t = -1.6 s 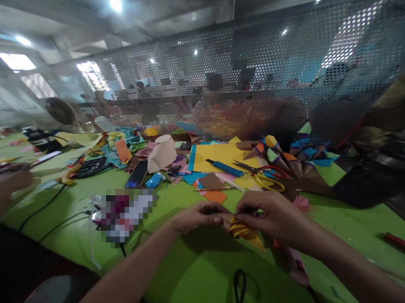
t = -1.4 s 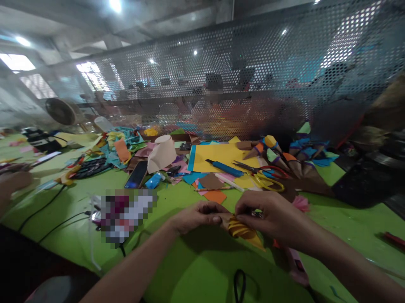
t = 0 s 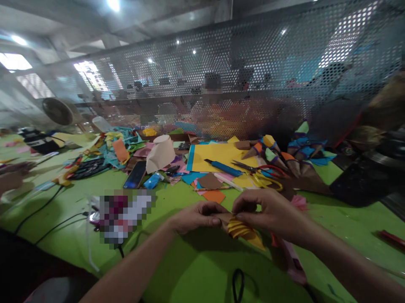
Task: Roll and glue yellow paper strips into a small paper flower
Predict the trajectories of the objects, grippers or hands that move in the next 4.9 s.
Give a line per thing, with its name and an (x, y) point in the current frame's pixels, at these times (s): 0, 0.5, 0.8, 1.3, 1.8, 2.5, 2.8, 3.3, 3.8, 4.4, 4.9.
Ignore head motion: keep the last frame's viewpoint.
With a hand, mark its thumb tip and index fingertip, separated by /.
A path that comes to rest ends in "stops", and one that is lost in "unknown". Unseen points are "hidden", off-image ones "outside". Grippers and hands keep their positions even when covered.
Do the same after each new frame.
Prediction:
right hand: (240, 216)/(234, 217) (238, 221)/(233, 223) (237, 219)/(234, 223) (239, 217)/(234, 223) (241, 218)/(236, 224) (238, 218)/(235, 226) (237, 218)/(233, 226) (238, 221)/(233, 228) (240, 222)/(233, 229) (242, 223)/(232, 230) (237, 216)/(231, 219)

